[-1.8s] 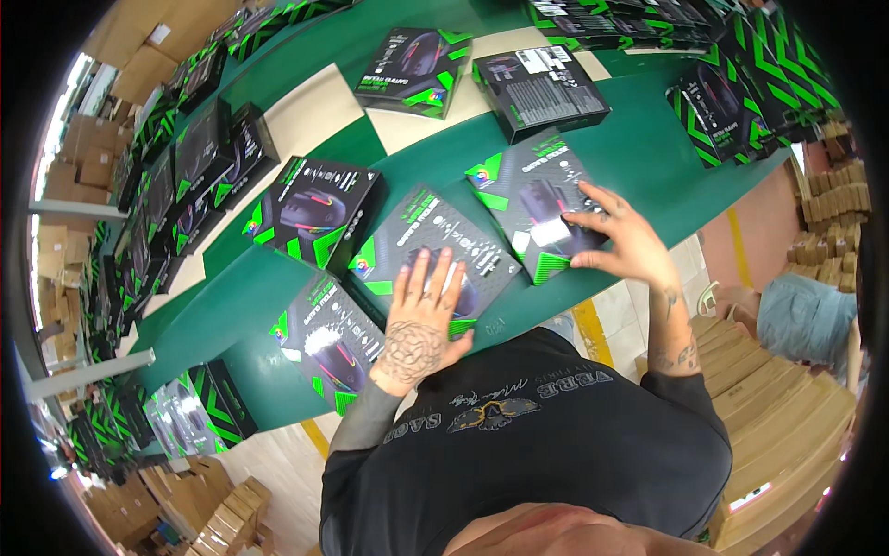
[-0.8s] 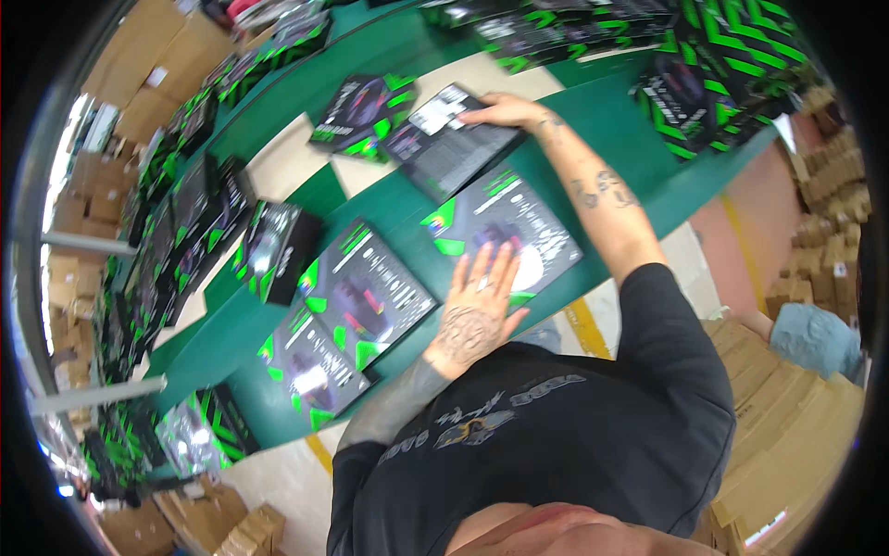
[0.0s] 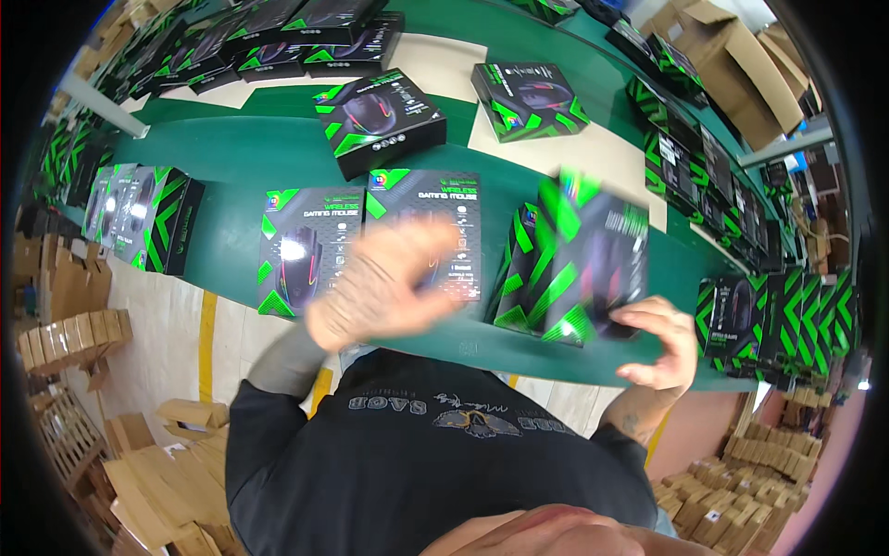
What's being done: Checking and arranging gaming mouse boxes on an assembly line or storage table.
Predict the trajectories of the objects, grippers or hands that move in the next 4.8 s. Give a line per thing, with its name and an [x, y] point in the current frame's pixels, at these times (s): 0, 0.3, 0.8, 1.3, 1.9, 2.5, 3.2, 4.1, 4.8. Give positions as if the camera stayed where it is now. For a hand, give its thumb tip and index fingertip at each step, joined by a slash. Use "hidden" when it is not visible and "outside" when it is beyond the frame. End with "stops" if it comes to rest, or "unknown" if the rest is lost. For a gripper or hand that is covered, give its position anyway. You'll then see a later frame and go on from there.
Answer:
black and green gaming mouse box: [594, 257] [569, 277] [572, 281] [572, 281] [572, 281] [569, 285] [568, 274] [650, 297] [611, 285]
black and green gaming mouse box: [378, 118] [374, 120] [311, 272] [340, 242] [338, 201] [329, 213] [323, 199] stops
black and green gaming mouse box: [529, 100] [529, 100] [519, 96] [469, 80] [464, 208] [448, 241] [433, 224] hidden [457, 232]
left hand: [461, 289]/[455, 244] [338, 112]/[326, 113] [256, 267]/[248, 241] [291, 223]/[295, 202] [289, 183]/[297, 157] [272, 199]/[278, 174] [415, 305]/[431, 218] [394, 306]/[387, 244] [541, 360]/[573, 333]
right hand: [620, 362]/[631, 302] [580, 288]/[606, 231] [548, 105]/[566, 104] [511, 57]/[496, 26] [510, 173]/[512, 126] [611, 282]/[615, 259] [628, 281]/[629, 244] [552, 251]/[534, 182] [622, 353]/[643, 294]

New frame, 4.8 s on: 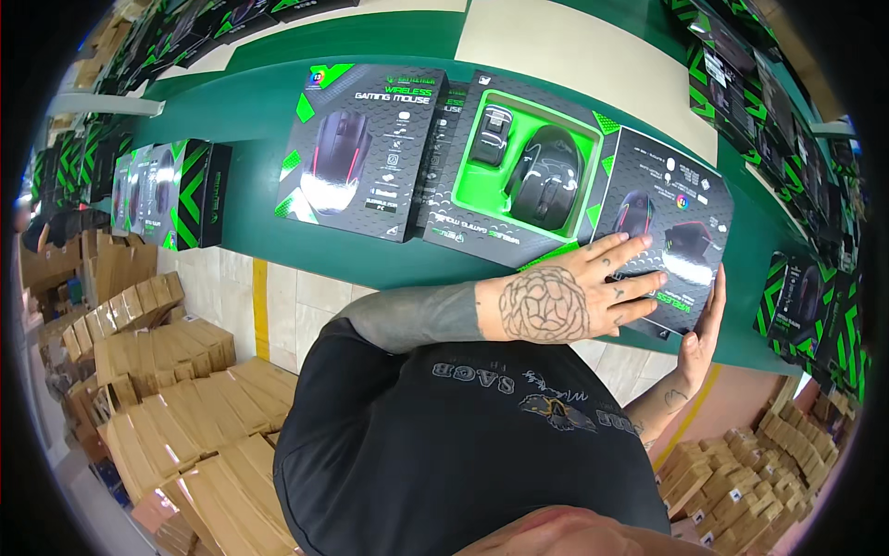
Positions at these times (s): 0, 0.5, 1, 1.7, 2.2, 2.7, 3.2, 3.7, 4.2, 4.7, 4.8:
black and green gaming mouse box: hidden hidden hidden hidden hidden [386, 147] [397, 141] [369, 154] stops
black and green gaming mouse box: [510, 174] [510, 174] [510, 174] [510, 174] [510, 174] [510, 174] [520, 177] [485, 199] [462, 204] [454, 235] [469, 239]
black and green gaming mouse box: hidden hidden hidden hidden hidden [619, 238] [619, 205] [591, 234] [597, 257] [602, 262] [622, 260]
black and green gaming mouse box: [693, 254] [674, 240] [675, 238] [680, 238] [667, 226] outside hidden hidden hidden hidden hidden
black and green gaming mouse box: [361, 150] [380, 152] [388, 147] [395, 163] [365, 128] outside hidden hidden hidden hidden hidden
black and green gaming mouse box: [525, 170] [549, 177] [549, 177] [549, 177] [540, 161] outside hidden hidden hidden hidden hidden
left hand: [611, 329]/[649, 304] [382, 243]/[327, 140] [372, 240]/[312, 138] [311, 222]/[295, 189] [354, 215]/[328, 160] [336, 165]/[303, 120] [420, 238]/[411, 141] [450, 278]/[450, 202] [377, 237]/[361, 211] [394, 271]/[390, 244] [398, 278]/[394, 251]
right hand: [693, 334]/[721, 266] [665, 253]/[699, 202] [673, 244]/[698, 203] [685, 242]/[705, 206] [665, 293]/[695, 248] [661, 226]/[695, 193] [658, 204]/[688, 179] [696, 248]/[681, 196] [579, 168]/[582, 100] [677, 336]/[644, 182] [766, 284]/[740, 184]

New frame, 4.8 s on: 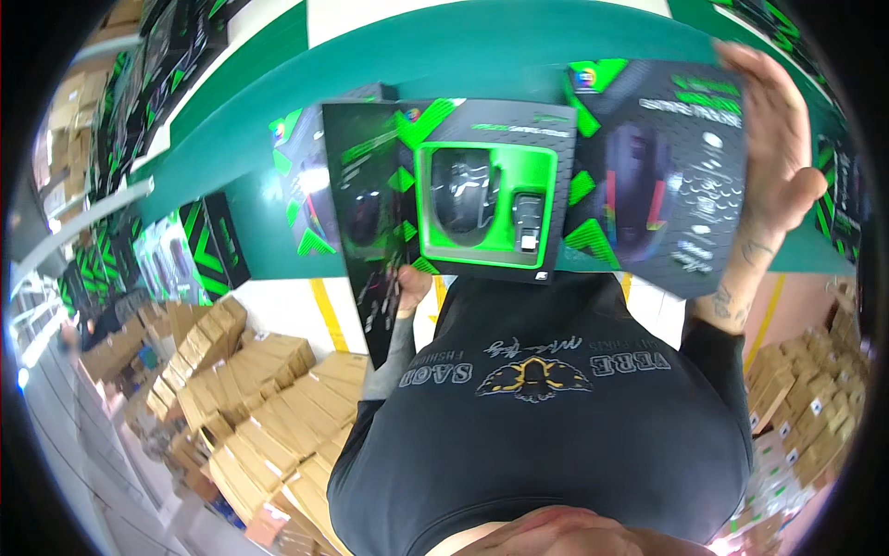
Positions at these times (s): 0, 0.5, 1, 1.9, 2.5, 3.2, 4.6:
black and green gaming mouse box: [306, 174] [306, 174] [328, 162] [327, 184] [106, 147] hidden hidden
black and green gaming mouse box: [483, 190] [477, 178] [488, 156] [490, 158] [227, 24] hidden hidden
black and green gaming mouse box: [653, 170] [630, 164] [636, 139] [643, 143] outside outside outside
left hand: [424, 254]/[412, 228] [435, 241]/[441, 210] [350, 242]/[287, 195] [328, 233]/[290, 191] [115, 185]/[106, 177] [358, 393]/[420, 341] outside
right hand: [826, 191]/[758, 53] [675, 143]/[685, 106] [691, 115]/[691, 90] [683, 154]/[692, 122] unknown

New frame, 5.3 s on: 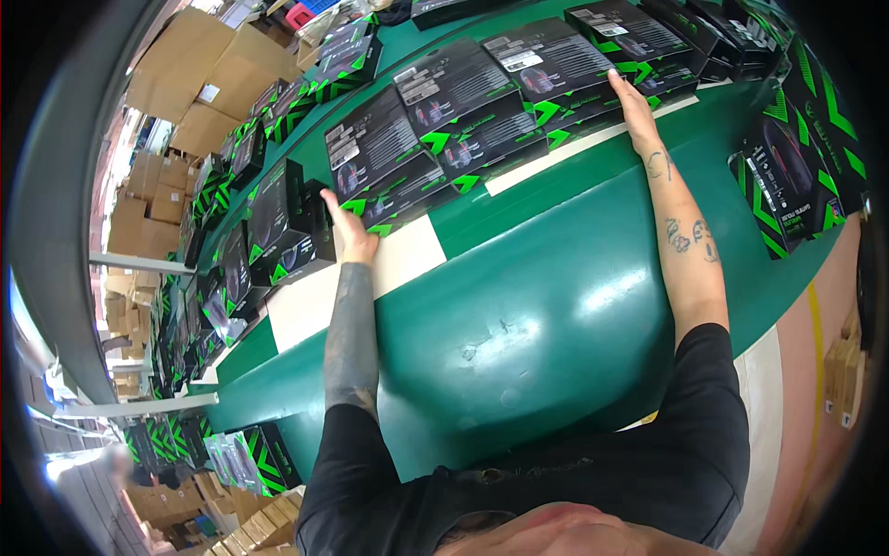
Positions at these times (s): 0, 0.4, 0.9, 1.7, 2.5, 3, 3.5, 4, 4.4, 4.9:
black and green gaming mouse box: [372, 142] [362, 191] [348, 396] [356, 464] [329, 409] [329, 409] [329, 409] [329, 409] [345, 412] [380, 400]
black and green gaming mouse box: [456, 86] [453, 127] [430, 352] [448, 467] [422, 383] [412, 385] [438, 369] [414, 408] stops
black and green gaming mouse box: [553, 63] [555, 92] [542, 343] [556, 460] [533, 352] [536, 367] [508, 397] [579, 318] [584, 308] [617, 284]
black and green gaming mouse box: [400, 195] [393, 254] [386, 449] [359, 374] hidden hidden hidden hidden hidden hidden
black and green gaming mouse box: [489, 146] [486, 193] [476, 423] [450, 333] hidden hidden hidden hidden hidden hidden
black and green gaming mouse box: [581, 117] [584, 168] [571, 223] [547, 301] hidden hidden hidden hidden hidden hidden
left hand: [319, 190]/[351, 174] [313, 216]/[340, 206] [338, 435]/[331, 404] [311, 481]/[312, 439] [443, 440]/[383, 386] [357, 442]/[353, 427] [369, 496]/[360, 493] [380, 465]/[317, 417] [290, 476]/[290, 446] [338, 468]/[321, 452]
right hand: [608, 71]/[607, 74] [614, 93]/[611, 96] [629, 346]/[638, 292] [653, 413]/[662, 357] [596, 372]/[587, 278] [415, 353]/[388, 277] [458, 429]/[408, 369] [611, 320]/[614, 245] [609, 303]/[603, 249] [638, 271]/[635, 226]

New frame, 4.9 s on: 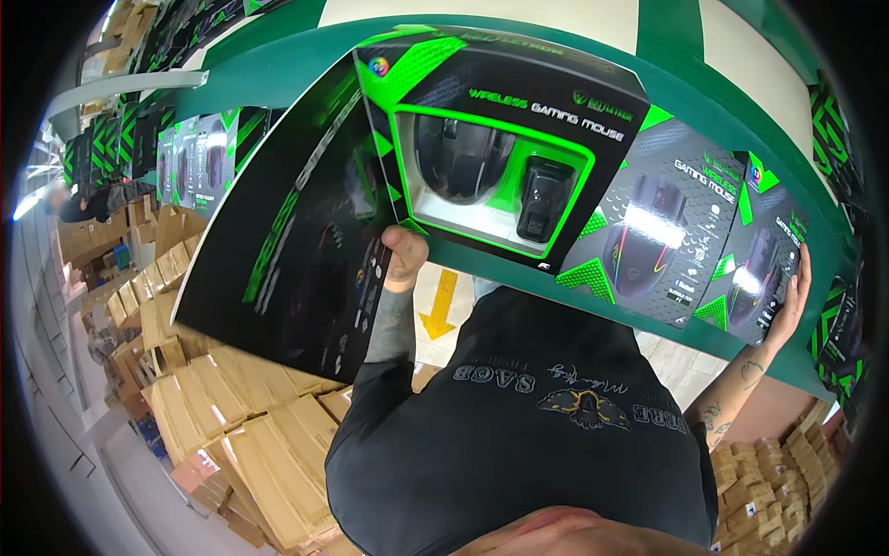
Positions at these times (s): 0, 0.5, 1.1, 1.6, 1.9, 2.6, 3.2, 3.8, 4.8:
black and green gaming mouse box: [500, 153] [483, 142] outside hidden hidden hidden hidden hidden hidden
black and green gaming mouse box: [653, 220] [639, 207] outside hidden hidden hidden hidden hidden hidden
black and green gaming mouse box: [757, 253] [750, 248] outside hidden hidden hidden hidden hidden hidden
black and green gaming mouse box: hidden hidden [491, 149] [470, 123] [492, 122] [489, 120] [489, 120] [489, 120] [494, 145]
black and green gaming mouse box: hidden hidden [620, 197] [617, 165] [620, 153] [615, 159] [600, 158] [571, 166] outside
black and green gaming mouse box: hidden hidden [716, 245] [728, 205] [718, 197] [729, 227] [763, 250] [777, 268] [726, 238]
left hand: [386, 218]/[362, 181] [439, 229]/[419, 164] [458, 139]/[423, 94] [296, 169]/[369, 130] [456, 197]/[435, 135] [594, 247]/[609, 157] [519, 191]/[514, 171] [481, 235]/[480, 214] [392, 178]/[393, 163]
right hand: [796, 273]/[804, 245] [717, 322]/[763, 274] [760, 245]/[766, 230] [810, 318]/[794, 272] [755, 247]/[775, 223] [774, 222]/[809, 208] [820, 222]/[810, 123] [803, 291]/[823, 206] [788, 237]/[778, 213]

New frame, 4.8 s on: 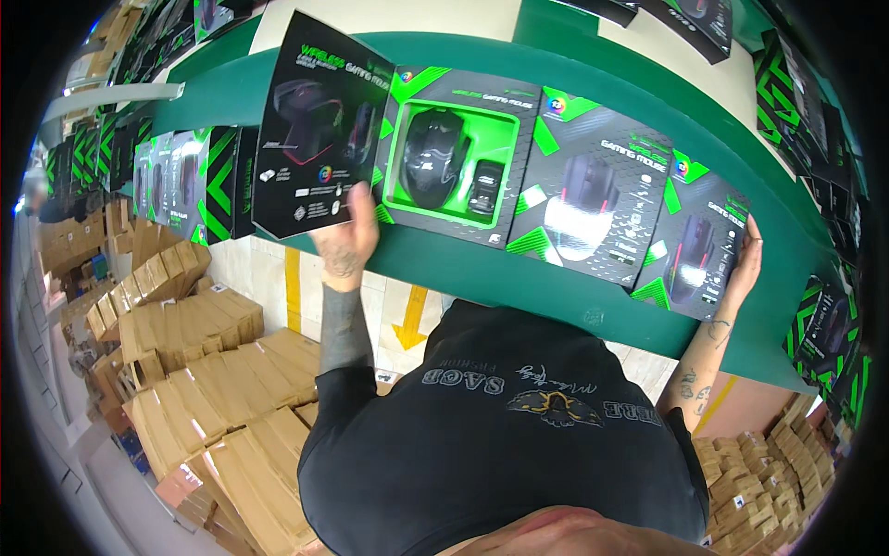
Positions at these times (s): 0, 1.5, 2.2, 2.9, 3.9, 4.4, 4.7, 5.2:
black and green gaming mouse box: [451, 156] outside hidden hidden hidden hidden hidden hidden
black and green gaming mouse box: [694, 239] outside outside outside outside outside hidden hidden
stack of two gaming mouse boxes: hidden [809, 98] [779, 75] [789, 84] [756, 57] [659, 133] [497, 167] [485, 143]
stack of two gaming mouse boxes: hidden hidden [836, 141] [831, 136] [820, 127] [775, 202] [656, 221] [648, 212]
stack of two gaming mouse boxes: hidden hidden hidden hidden hidden [819, 278] [737, 307] [749, 295]
left hand: [352, 192]/[353, 177] outside [758, 49]/[713, 2] [762, 66]/[719, 17] [727, 11]/[723, 15] [586, 143]/[589, 108] [381, 190]/[392, 141] [420, 145]/[412, 86]
right hand: [760, 235]/[749, 211] [758, 82]/[769, 76] [792, 148]/[811, 123] [834, 157]/[844, 165] [850, 211]/[836, 199] [794, 298]/[790, 281] [730, 345]/[741, 298] [740, 279]/[757, 249]

